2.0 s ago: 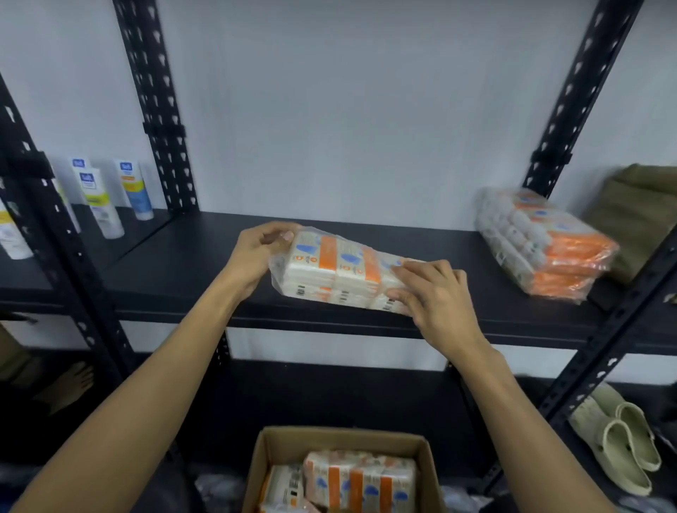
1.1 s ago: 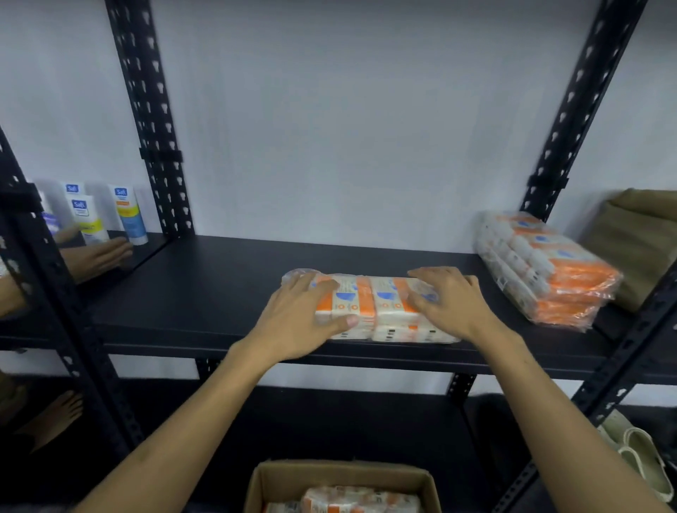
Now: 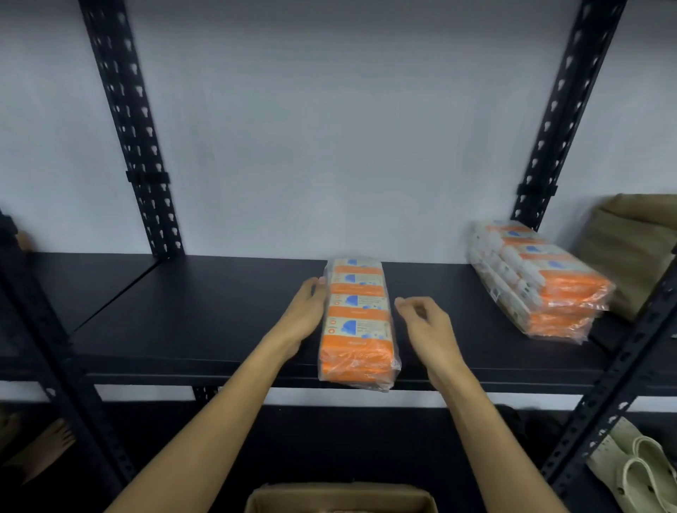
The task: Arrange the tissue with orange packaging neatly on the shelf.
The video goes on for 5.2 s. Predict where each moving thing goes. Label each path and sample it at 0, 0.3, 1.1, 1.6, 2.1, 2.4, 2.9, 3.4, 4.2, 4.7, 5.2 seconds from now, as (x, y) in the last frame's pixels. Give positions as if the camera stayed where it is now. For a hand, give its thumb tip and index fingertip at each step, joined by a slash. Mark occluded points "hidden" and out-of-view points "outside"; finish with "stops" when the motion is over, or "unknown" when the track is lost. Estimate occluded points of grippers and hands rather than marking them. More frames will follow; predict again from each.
orange and white tissue multipack: (358, 320) (359, 321) (361, 324) (361, 328) (356, 323) (354, 320) (353, 320) (359, 322) (493, 242) (541, 227) (545, 233)
left hand: (326, 277)/(330, 281) (336, 283)/(355, 297) (340, 260)/(332, 277) (348, 272)/(342, 258) (370, 254)/(364, 250) (383, 264)/(371, 265) (374, 261)/(361, 257) (339, 284)/(336, 286) (468, 208)/(467, 198) (516, 206)/(495, 196) (514, 216)/(503, 212)
right hand: (399, 297)/(399, 300) (380, 301)/(382, 297) (386, 274)/(390, 268) (372, 272)/(360, 268) (329, 308)/(339, 310) (335, 317)/(340, 291) (339, 317)/(337, 293) (380, 298)/(393, 289) (522, 217)/(515, 206) (580, 208)/(572, 205) (608, 227)/(626, 222)

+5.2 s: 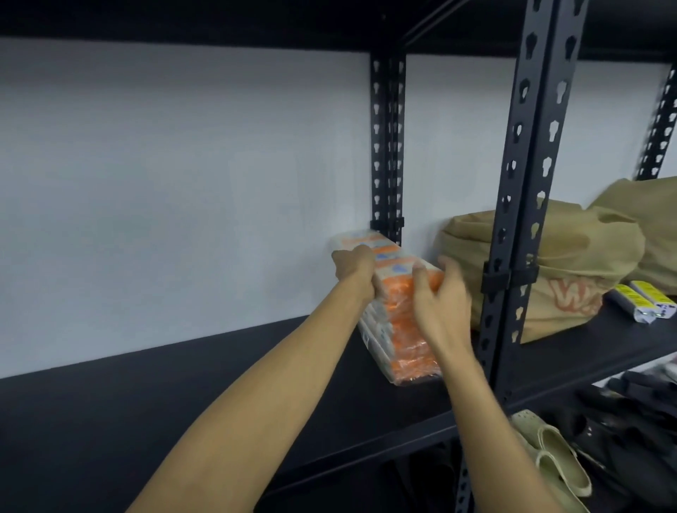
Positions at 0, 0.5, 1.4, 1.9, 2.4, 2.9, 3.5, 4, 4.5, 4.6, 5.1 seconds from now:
left hand: (358, 258)/(352, 254) (374, 255)/(377, 269) (303, 422)/(289, 394) outside/(205, 509) outside outside outside outside outside outside outside
right hand: (422, 264)/(440, 253) (436, 296)/(442, 285) (357, 433)/(385, 403) outside/(312, 484) outside outside outside outside outside outside outside

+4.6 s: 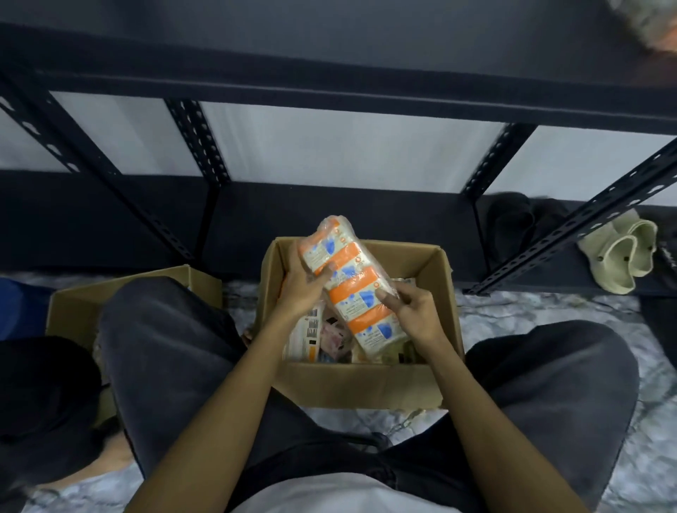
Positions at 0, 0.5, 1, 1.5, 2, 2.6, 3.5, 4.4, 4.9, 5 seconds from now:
orange and white tissue multipack: (352, 286) (365, 233) (405, 27) (401, 22) (397, 7) outside (417, 6) (417, 19) (414, 34) (415, 23)
left hand: (333, 265)/(305, 242) (348, 202)/(292, 156) outside outside outside outside outside outside outside outside
right hand: (381, 294)/(380, 290) (411, 242)/(405, 235) outside/(465, 46) outside/(454, 5) outside outside outside outside outside outside

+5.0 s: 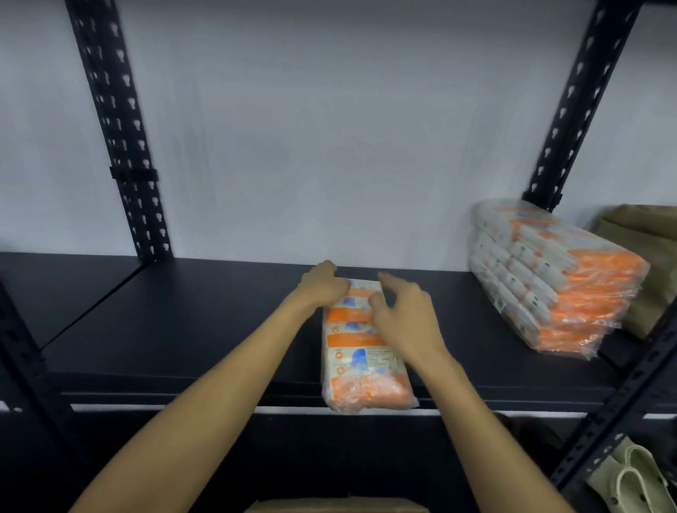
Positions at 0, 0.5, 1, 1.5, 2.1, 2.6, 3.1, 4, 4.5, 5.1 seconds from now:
orange and white tissue multipack: (363, 344) (351, 346) (359, 340) (400, 312) (552, 196) (558, 213) (568, 216) (574, 206) (572, 217) (572, 217)
left hand: (346, 283)/(335, 270) (373, 282)/(357, 280) (345, 284)/(322, 279) (378, 262)/(356, 258) (530, 162)/(524, 164) (546, 178)/(542, 194) (542, 179)/(532, 195) (506, 190)/(495, 212) (335, 321)/(320, 303) (308, 432)/(289, 381)
right hand: (377, 292)/(375, 277) (348, 338)/(348, 322) (378, 355)/(388, 335) (445, 333)/(447, 318) (630, 189)/(629, 178) (645, 204)/(626, 205) (648, 205)/(634, 210) (615, 207)/(625, 196) (398, 323)/(406, 310) (377, 412)/(381, 376)

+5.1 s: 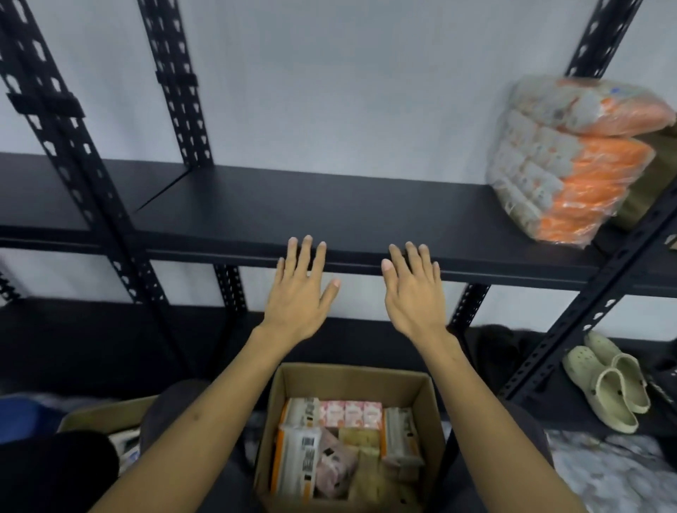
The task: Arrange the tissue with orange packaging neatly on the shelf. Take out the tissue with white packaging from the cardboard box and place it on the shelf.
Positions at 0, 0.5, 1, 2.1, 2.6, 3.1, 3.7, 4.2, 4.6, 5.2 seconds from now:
flat white tissue pack with orange stripe: (296, 461) (296, 461) (299, 458) (348, 270) (366, 203) (366, 221) (368, 223) (374, 221) (367, 223) (346, 212)
left hand: (336, 278)/(321, 244) (316, 440)/(308, 409) (294, 448)/(299, 431) (320, 257)/(314, 245) (330, 216)/(324, 206) (339, 236)/(334, 224) (364, 219)/(363, 211) (356, 213)/(354, 199) (356, 221)/(359, 207) (235, 197)/(230, 197)
right hand: (390, 264)/(396, 246) (354, 444)/(367, 429) (335, 460)/(340, 452) (388, 280)/(389, 273) (398, 216)/(396, 207) (396, 254)/(392, 239) (378, 217)/(374, 223) (393, 212)/(394, 203) (381, 224)/(380, 212) (338, 219)/(331, 205)

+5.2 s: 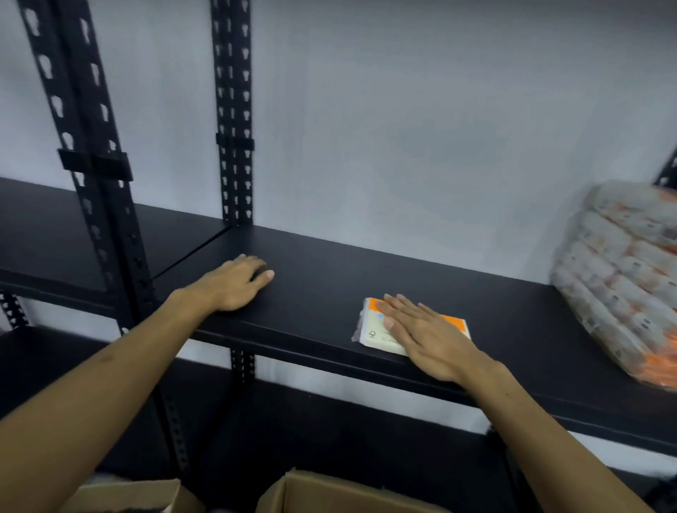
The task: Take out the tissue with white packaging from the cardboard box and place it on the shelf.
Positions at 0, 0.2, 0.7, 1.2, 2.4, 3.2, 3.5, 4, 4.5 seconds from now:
flat white tissue pack with orange stripe: (410, 329) (384, 311) (317, 264) (274, 236) (264, 233) stops
left hand: (271, 274)/(265, 269) (254, 264)/(243, 252) (255, 267)/(235, 246) (256, 266)/(234, 244) (257, 263)/(235, 244) (254, 264)/(232, 251) (269, 294)/(251, 281) (355, 429)/(348, 378) outside
right hand: (389, 321)/(379, 299) (360, 303)/(354, 285) (294, 254)/(294, 244) (253, 226)/(256, 223) (276, 208)/(284, 219) (351, 289)/(360, 284) (365, 315)/(371, 305) (386, 428)/(390, 389) outside

